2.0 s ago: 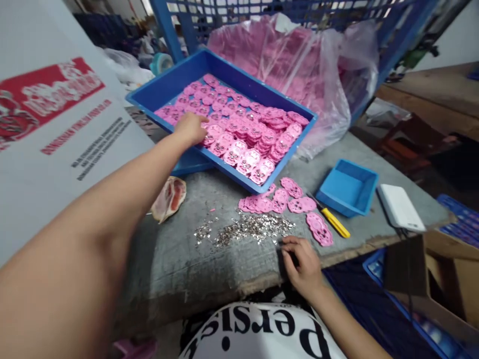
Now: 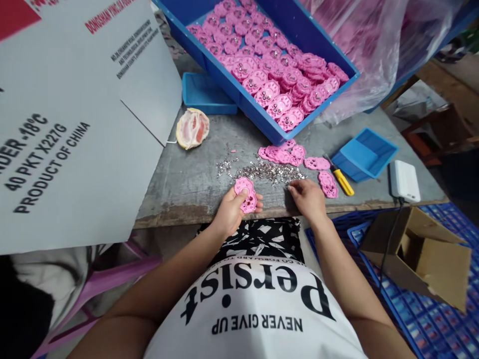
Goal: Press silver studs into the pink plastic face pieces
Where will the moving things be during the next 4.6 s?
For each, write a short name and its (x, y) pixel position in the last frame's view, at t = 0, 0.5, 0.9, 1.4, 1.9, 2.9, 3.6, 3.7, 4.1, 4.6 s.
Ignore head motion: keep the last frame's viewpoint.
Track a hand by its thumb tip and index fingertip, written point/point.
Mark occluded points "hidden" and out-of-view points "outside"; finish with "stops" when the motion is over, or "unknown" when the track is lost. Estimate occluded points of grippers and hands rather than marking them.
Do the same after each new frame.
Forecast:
pink plastic face piece: (245, 194) (249, 191) (254, 193) (254, 191) (257, 190) (259, 196) (259, 195) (260, 195) (257, 191) (253, 192)
left hand: (252, 188)/(252, 185) (265, 196)/(256, 189) (271, 197)/(261, 192) (269, 200)/(263, 188) (260, 190)/(263, 174) (272, 212)/(262, 187) (273, 209)/(264, 186) (273, 209)/(264, 185) (264, 198)/(260, 177) (260, 197)/(255, 185)
right hand: (291, 187)/(289, 187) (272, 192)/(277, 195) (273, 197)/(271, 200) (272, 196)/(273, 196) (276, 192)/(279, 197) (269, 197)/(272, 202) (268, 196)/(271, 201) (267, 195)/(271, 200) (275, 194)/(277, 198) (311, 186)/(308, 184)

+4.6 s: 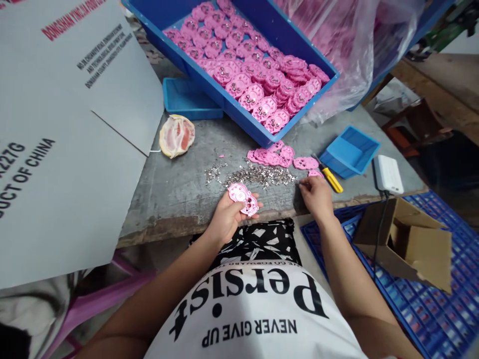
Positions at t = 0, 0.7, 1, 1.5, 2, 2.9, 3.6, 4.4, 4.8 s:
pink plastic face piece: (243, 198) (243, 197) (249, 196) (244, 195) (242, 193) (255, 200) (260, 208) (256, 205) (226, 204)
left hand: (251, 203)/(245, 191) (253, 198)/(248, 191) (266, 201)/(254, 193) (262, 201)/(249, 193) (258, 203)/(247, 192) (257, 199)/(261, 187) (265, 205)/(268, 195) (270, 210)/(265, 194) (237, 209)/(233, 198)
right hand: (301, 186)/(299, 184) (287, 187)/(287, 190) (264, 198)/(264, 204) (265, 204)/(260, 204) (263, 204)/(259, 203) (266, 198)/(268, 205) (266, 207)/(269, 212) (274, 195)/(272, 193) (261, 198)/(258, 198)

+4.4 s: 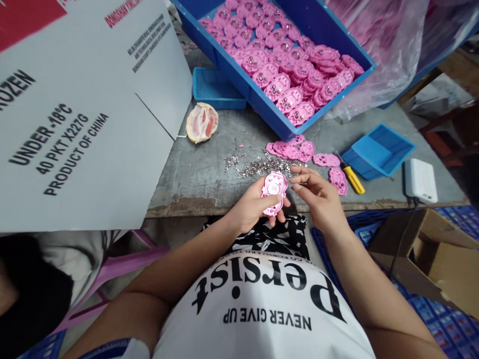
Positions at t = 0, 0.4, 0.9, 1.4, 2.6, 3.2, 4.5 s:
pink plastic face piece: (274, 192) (243, 190) (232, 185) (232, 186) (242, 181) (242, 179) (235, 180)
left hand: (287, 198)/(283, 184) (254, 195)/(250, 185) (240, 183)/(235, 179) (240, 185)/(236, 180) (240, 172)/(245, 173) (244, 175)/(246, 172) (234, 172)/(238, 173)
right hand: (293, 185)/(290, 183) (278, 188)/(275, 188) (249, 153)/(245, 152) (253, 156)/(252, 157) (265, 173)/(269, 177) (264, 174)/(270, 178) (257, 161)/(262, 163)

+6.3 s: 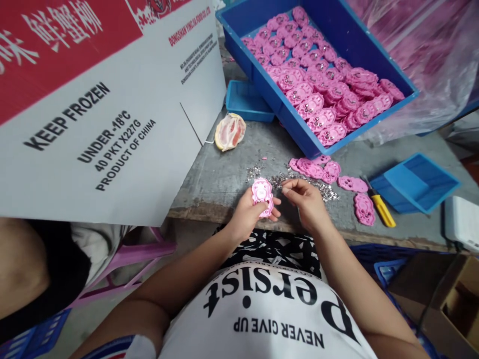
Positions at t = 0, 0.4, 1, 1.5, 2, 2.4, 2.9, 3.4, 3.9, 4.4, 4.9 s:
pink plastic face piece: (262, 195) (255, 195) (255, 195) (254, 195) (255, 195) (255, 194) (262, 182) (262, 182) (269, 188) (274, 185) (275, 184)
left hand: (274, 205)/(268, 191) (263, 202)/(258, 189) (265, 201)/(259, 189) (264, 202)/(258, 189) (265, 203)/(259, 189) (266, 201)/(259, 188) (274, 193)/(261, 175) (280, 193)/(266, 181) (276, 181)/(275, 182) (257, 176)/(284, 171) (260, 177)/(287, 175)
right hand: (282, 188)/(285, 189) (277, 157)/(274, 156) (270, 166)/(266, 166) (273, 173)/(272, 172) (275, 170)/(280, 171) (277, 182)/(281, 183) (278, 192)/(283, 193) (281, 196)/(282, 199) (290, 190)/(291, 196) (281, 190)/(284, 198) (283, 190)/(286, 196)

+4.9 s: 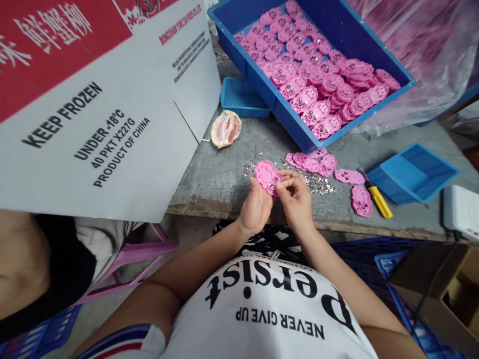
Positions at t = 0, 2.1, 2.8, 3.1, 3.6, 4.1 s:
pink plastic face piece: (350, 177) (350, 177) (339, 171) (343, 173) (278, 206) (273, 201)
left hand: (252, 170)/(280, 168) (331, 63)/(324, 60) (332, 142)/(357, 122) (291, 191)/(294, 181) (282, 199)/(288, 200) (278, 200)/(280, 199)
right hand: (276, 183)/(280, 189) (323, 206)/(320, 202) (345, 174)/(339, 174) (356, 175)/(345, 173) (290, 220)/(282, 216) (302, 192)/(301, 196)

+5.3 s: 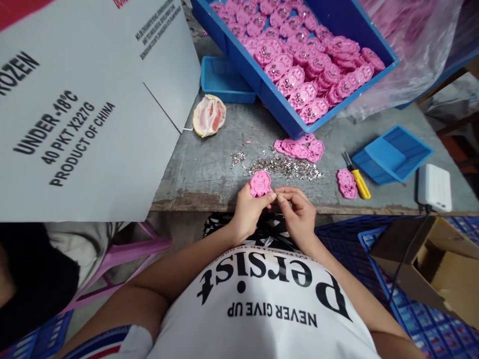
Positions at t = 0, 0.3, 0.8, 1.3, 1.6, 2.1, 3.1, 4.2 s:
pink plastic face piece: (261, 185) (260, 185) (266, 186) (271, 194) (275, 195) (277, 196) (277, 194) (268, 190)
left hand: (278, 194)/(268, 189) (277, 194)/(268, 188) (275, 198)/(268, 190) (272, 191)/(279, 178) (275, 192)/(282, 184) (278, 193)/(284, 187) (287, 200)/(286, 185) (279, 197)/(274, 187)

